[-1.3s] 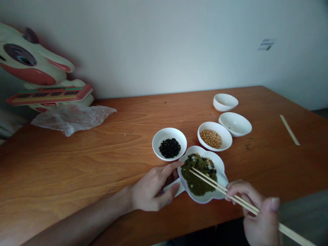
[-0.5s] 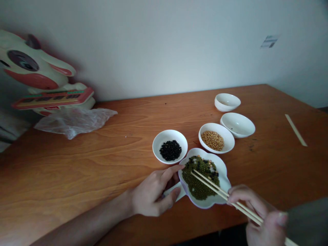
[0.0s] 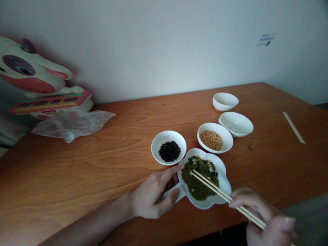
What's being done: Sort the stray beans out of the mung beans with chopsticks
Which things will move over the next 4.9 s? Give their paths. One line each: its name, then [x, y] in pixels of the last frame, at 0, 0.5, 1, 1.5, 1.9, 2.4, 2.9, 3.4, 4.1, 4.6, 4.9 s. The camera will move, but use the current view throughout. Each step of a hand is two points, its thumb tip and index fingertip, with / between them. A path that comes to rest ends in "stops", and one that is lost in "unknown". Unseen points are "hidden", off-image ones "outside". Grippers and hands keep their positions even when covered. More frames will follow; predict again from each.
pair of wooden chopsticks: [238, 206] [226, 190] [236, 201] [232, 199] [240, 194] [239, 195] [233, 199] [233, 199] [233, 201] stops
right hand: [293, 230]/[233, 210] [284, 205]/[215, 187] [271, 207]/[224, 200] [261, 199]/[220, 196] outside/[246, 203] [300, 215]/[234, 197] [260, 201]/[220, 194] [263, 202]/[220, 196] [263, 201]/[221, 198] [282, 211]/[227, 199] [264, 199]/[223, 195]

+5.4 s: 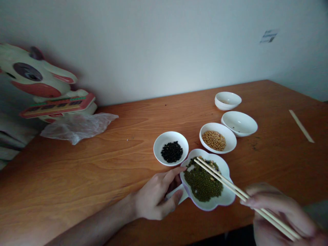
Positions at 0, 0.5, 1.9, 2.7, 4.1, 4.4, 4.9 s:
pair of wooden chopsticks: [244, 197] [241, 199] [245, 205] [248, 206] [241, 201] [241, 199] [245, 198]
right hand: outside/[251, 209] outside/[236, 201] [281, 209]/[232, 203] [278, 206]/[233, 202] [265, 198]/[223, 196] [261, 195]/[223, 194] [324, 223]/[241, 199]

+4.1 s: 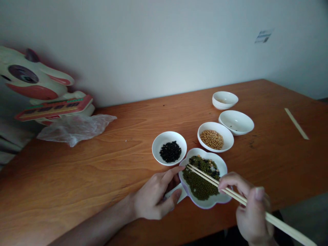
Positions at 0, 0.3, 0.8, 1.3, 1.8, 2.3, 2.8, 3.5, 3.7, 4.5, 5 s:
pair of wooden chopsticks: [238, 197] [238, 196] [242, 194] [237, 198] [236, 206] [236, 205] [239, 199] [244, 196] [242, 196] [235, 190] [243, 192]
right hand: [261, 194]/[221, 193] [257, 191]/[221, 192] [316, 215]/[238, 196] [326, 227]/[235, 201] [272, 210]/[225, 207] [274, 212]/[224, 208] [318, 225]/[237, 205] [271, 192]/[228, 193] [264, 190]/[225, 190] [299, 205]/[222, 186] [256, 179]/[223, 183]

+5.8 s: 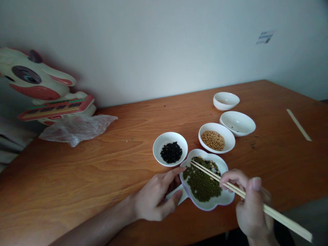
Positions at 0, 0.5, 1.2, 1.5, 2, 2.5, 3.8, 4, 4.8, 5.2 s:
pair of wooden chopsticks: [242, 193] [243, 194] [235, 191] [248, 196] [243, 196] [247, 198] [243, 195] [243, 195] [245, 197] [246, 198]
right hand: [255, 183]/[222, 186] [255, 181]/[223, 185] [289, 199]/[221, 184] [295, 202]/[238, 194] [271, 195]/[226, 188] [288, 202]/[234, 193] [261, 189]/[224, 187] [260, 188]/[224, 188] [265, 191]/[226, 188] [268, 193]/[229, 192]

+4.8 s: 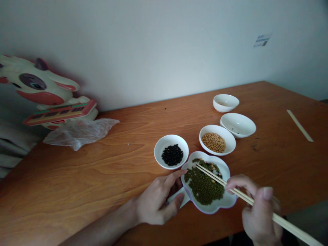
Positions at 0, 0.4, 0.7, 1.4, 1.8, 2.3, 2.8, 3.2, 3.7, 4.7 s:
pair of wooden chopsticks: [247, 199] [249, 201] [248, 200] [237, 191] [248, 202] [248, 203] [248, 199] [247, 197] [246, 198] [249, 195]
right hand: [267, 193]/[228, 190] [270, 195]/[231, 194] [269, 194]/[230, 193] [272, 194]/[218, 185] [274, 201]/[233, 199] [277, 206]/[232, 200] [269, 195]/[227, 190] [266, 192]/[227, 190] [267, 196]/[226, 192] outside/[243, 197]

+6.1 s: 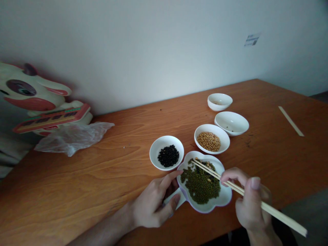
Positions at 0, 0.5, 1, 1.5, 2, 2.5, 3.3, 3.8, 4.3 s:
pair of wooden chopsticks: [240, 191] [240, 191] [241, 192] [244, 192] [240, 191] [247, 194] [261, 206] [254, 206] [251, 204]
right hand: [255, 181]/[222, 185] [255, 184]/[222, 187] [256, 183]/[223, 186] [263, 187]/[225, 187] [256, 184]/[222, 186] [277, 192]/[230, 189] [304, 209]/[243, 204] [280, 201]/[236, 201] [278, 203]/[233, 201]

